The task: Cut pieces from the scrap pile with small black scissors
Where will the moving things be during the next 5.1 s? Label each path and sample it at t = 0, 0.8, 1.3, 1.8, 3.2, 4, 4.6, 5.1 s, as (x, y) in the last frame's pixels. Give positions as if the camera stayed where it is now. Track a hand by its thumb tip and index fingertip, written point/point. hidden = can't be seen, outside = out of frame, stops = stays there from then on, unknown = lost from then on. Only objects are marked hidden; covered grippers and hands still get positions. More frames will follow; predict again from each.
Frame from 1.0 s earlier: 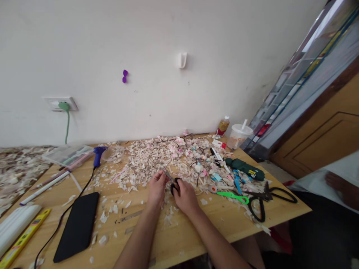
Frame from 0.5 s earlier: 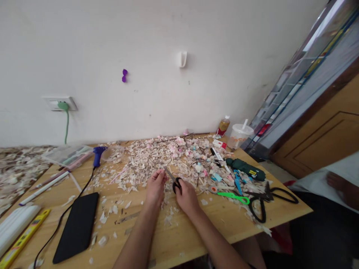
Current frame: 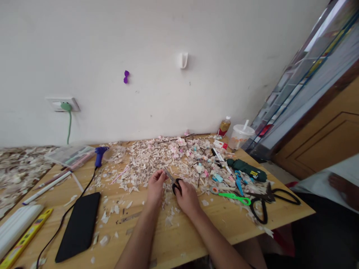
left hand: (165, 172)/(166, 172) (164, 172)/(159, 166) (165, 172)/(161, 167) (164, 172)/(160, 168) (163, 171)/(161, 169) (159, 173)/(160, 171) (160, 178)/(159, 170) (152, 175)/(145, 167)

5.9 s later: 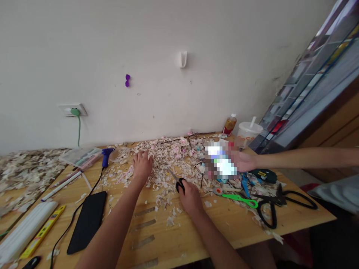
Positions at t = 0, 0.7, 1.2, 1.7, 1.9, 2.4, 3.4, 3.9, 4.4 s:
small black scissors: (178, 182) (178, 180) (180, 179) (180, 178) (181, 178) (182, 177) (188, 176) (186, 176) (179, 183)
left hand: (153, 157)/(150, 151) (158, 148)/(158, 150) (155, 159)/(156, 154) (151, 142)/(152, 144) (162, 151)/(161, 148) (159, 145)/(157, 145) (160, 154)/(167, 152) (163, 151)/(163, 152) (164, 173)/(163, 172)
right hand: (181, 187)/(180, 182) (182, 185)/(180, 180) (184, 185)/(181, 180) (183, 184)/(181, 178) (184, 183)/(182, 178) (185, 183)/(182, 179) (188, 180)/(183, 179) (186, 180)/(182, 180) (182, 188)/(182, 180)

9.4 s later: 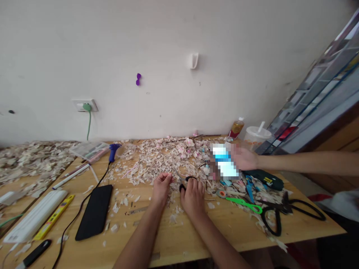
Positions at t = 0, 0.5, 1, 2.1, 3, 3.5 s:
left hand: (172, 174)/(171, 176) (173, 176)/(173, 178) (175, 176)/(174, 180) (172, 174)/(171, 172) (168, 173)/(165, 172) (168, 174)/(162, 178)

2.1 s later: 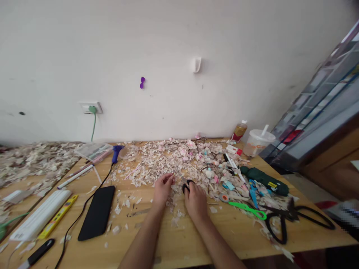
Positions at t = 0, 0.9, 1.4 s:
left hand: (174, 177)/(173, 175) (170, 176)/(167, 174) (170, 176)/(164, 180)

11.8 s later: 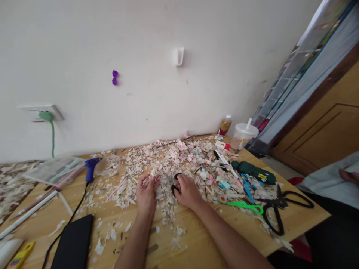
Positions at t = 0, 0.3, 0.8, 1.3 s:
thin pale scrap strip: (153, 174) (152, 179) (159, 180) (161, 181)
left hand: (154, 179)/(149, 175) (151, 179)/(149, 181) (155, 179)/(156, 177) (157, 180)/(159, 176)

